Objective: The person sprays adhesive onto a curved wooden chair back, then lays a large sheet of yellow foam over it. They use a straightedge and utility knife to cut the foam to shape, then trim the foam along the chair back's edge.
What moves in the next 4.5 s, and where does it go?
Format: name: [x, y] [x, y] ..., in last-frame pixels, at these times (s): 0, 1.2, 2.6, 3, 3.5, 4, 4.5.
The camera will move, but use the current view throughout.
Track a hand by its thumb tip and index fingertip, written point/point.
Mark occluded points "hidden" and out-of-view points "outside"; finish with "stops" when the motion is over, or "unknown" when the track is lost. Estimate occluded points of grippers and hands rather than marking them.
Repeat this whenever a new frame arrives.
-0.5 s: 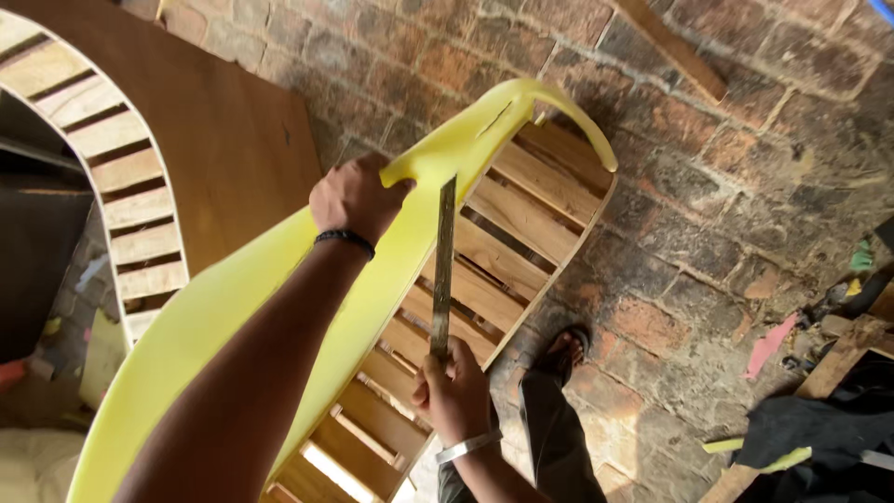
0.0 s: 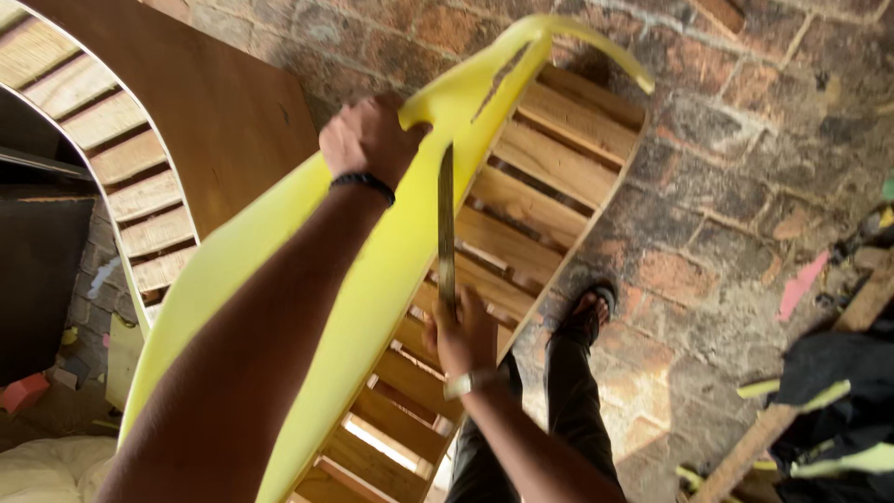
yellow foam sheet: [391, 251] [370, 316] [335, 336] [324, 349] [333, 369] [314, 368] [299, 396]
long metal knife: [447, 235] [422, 317] [410, 416] [399, 434] [404, 453] [379, 453] [354, 470]
left hand: [430, 128]/[403, 114] [374, 289]/[336, 267] [342, 282]/[308, 261] [337, 282]/[306, 260] [339, 333]/[289, 298] [306, 355]/[269, 337] [296, 352]/[259, 337]
right hand: [435, 302]/[439, 315] [425, 388]/[428, 375] [427, 482]/[424, 460] outside/[415, 488] [420, 502]/outside outside outside

